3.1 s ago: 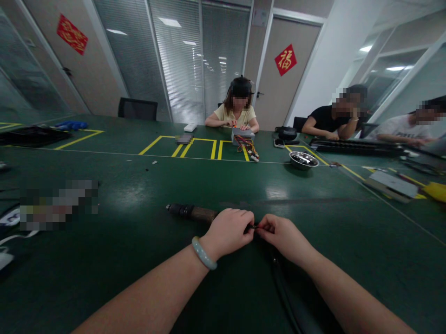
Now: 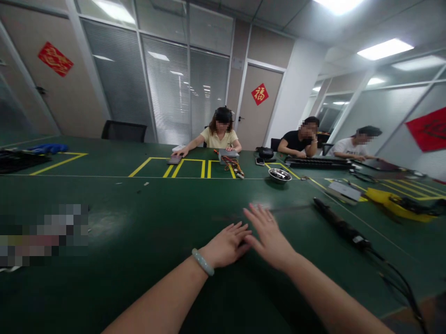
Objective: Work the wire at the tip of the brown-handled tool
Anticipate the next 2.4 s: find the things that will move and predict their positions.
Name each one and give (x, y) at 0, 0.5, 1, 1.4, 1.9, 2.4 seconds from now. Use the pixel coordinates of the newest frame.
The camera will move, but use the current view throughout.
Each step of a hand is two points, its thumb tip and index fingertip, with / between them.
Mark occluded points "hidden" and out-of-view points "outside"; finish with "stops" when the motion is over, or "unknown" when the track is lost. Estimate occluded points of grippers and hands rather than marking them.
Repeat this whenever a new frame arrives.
brown and black corded electric screwdriver: (339, 225) (339, 225) (339, 225) (339, 225) (336, 222) (253, 237)
right hand: (247, 234)/(246, 211) (208, 260)/(205, 243) (232, 230)/(229, 213) (327, 221)/(349, 218) (344, 236)/(352, 235) (270, 255)/(269, 239)

